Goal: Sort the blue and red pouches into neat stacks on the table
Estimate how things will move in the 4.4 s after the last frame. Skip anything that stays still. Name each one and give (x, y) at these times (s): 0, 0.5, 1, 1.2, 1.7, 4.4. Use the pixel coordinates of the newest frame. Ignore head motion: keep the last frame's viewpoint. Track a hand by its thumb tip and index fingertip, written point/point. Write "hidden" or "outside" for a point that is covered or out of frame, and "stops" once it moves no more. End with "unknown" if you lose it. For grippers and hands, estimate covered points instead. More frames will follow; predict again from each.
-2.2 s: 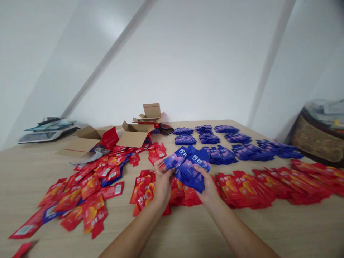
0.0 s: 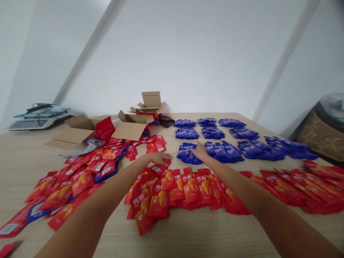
red pouch with barcode: (159, 166) (149, 162) (140, 159) stops
left hand: (165, 165)/(170, 159) (149, 150)/(152, 149) unknown
right hand: (191, 149)/(197, 142) (198, 153)/(197, 145) (201, 157)/(197, 149) (202, 156)/(197, 149) (200, 157)/(199, 150) (184, 149)/(186, 148)

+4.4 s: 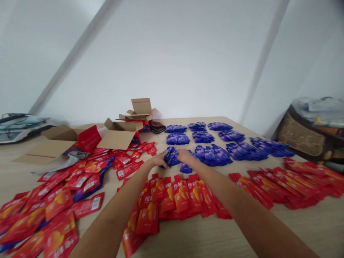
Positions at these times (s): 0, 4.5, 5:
right hand: (175, 156)/(177, 155) (171, 156)/(170, 153) unknown

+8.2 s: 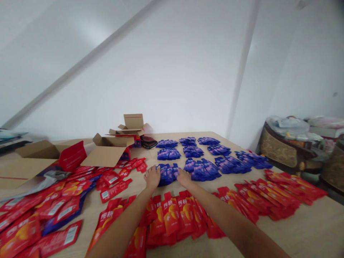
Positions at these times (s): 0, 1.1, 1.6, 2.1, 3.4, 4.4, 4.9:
left hand: (158, 168)/(156, 166) (193, 163)/(188, 161) unknown
right hand: (178, 174)/(178, 170) (200, 181)/(196, 167) (202, 181)/(198, 168) (214, 168)/(212, 164) (208, 162)/(207, 160) (189, 175)/(186, 170) (178, 178)/(180, 172)

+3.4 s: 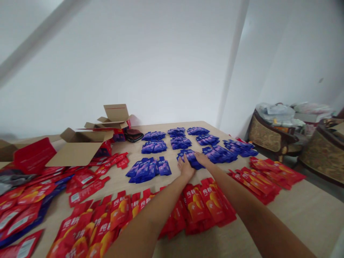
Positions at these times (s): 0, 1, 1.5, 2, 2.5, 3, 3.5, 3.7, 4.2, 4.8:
blue pouch: hidden hidden hidden hidden hidden hidden outside outside (73, 183) (124, 177)
blue pouch: hidden hidden hidden hidden hidden hidden (13, 197) (3, 182) (95, 172) (156, 169)
left hand: (195, 171)/(183, 155) (135, 174)/(136, 171) (149, 173)/(142, 169) (133, 173)/(131, 169) (52, 199)/(58, 187) (39, 193)/(45, 191) outside outside (73, 179)/(81, 183) (125, 171)/(126, 172)
right hand: (194, 154)/(194, 152) (172, 170)/(171, 163) (161, 173)/(164, 166) (165, 171)/(166, 166) (150, 180)/(149, 173) (153, 179)/(150, 175) (152, 180)/(150, 175) (151, 181)/(148, 176) (115, 189)/(114, 190) (159, 164)/(161, 164)

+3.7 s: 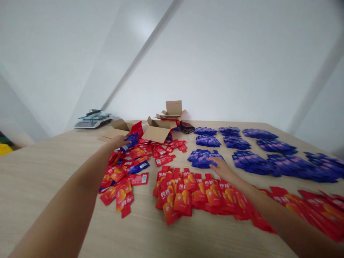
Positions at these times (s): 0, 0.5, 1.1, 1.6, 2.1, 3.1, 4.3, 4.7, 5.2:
blue pouch: (128, 144) (169, 147) (191, 155) (191, 147) (201, 152) hidden hidden hidden hidden
blue pouch: (133, 139) (180, 145) (218, 156) (227, 152) (212, 154) hidden hidden hidden hidden
left hand: (132, 142)/(128, 143) (171, 145)/(172, 149) (193, 151)/(193, 152) (193, 143)/(194, 148) (201, 152)/(197, 155) (208, 167)/(205, 151) (185, 216)/(182, 188) (185, 218)/(183, 189) (171, 205)/(168, 181)
right hand: (211, 165)/(207, 160) (195, 159)/(191, 160) (222, 152)/(223, 153) (225, 146)/(224, 149) (215, 155)/(215, 155) (218, 166)/(215, 153) (200, 208)/(197, 194) (197, 195)/(192, 180) (188, 182)/(183, 173)

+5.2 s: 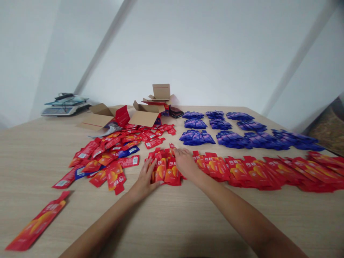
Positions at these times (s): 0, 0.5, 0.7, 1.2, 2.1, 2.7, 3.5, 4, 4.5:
bunch of red pouches: (164, 166) (165, 167) (163, 167) (159, 165) (159, 162) (163, 160) (159, 161) (159, 159) (158, 157)
left hand: (161, 180)/(157, 160) (159, 170)/(152, 157) (160, 168)/(151, 156) (153, 164)/(147, 153) (153, 160)/(148, 153) (155, 152)/(154, 149) (150, 142)/(150, 140) (159, 177)/(154, 155) (151, 152)/(151, 148)
right hand: (177, 159)/(172, 152) (175, 187)/(174, 167) (178, 186)/(176, 168) (172, 182)/(168, 168) (160, 173)/(165, 160) (162, 169)/(168, 157) (167, 164)/(169, 154) (164, 166)/(166, 154) (161, 160)/(164, 154)

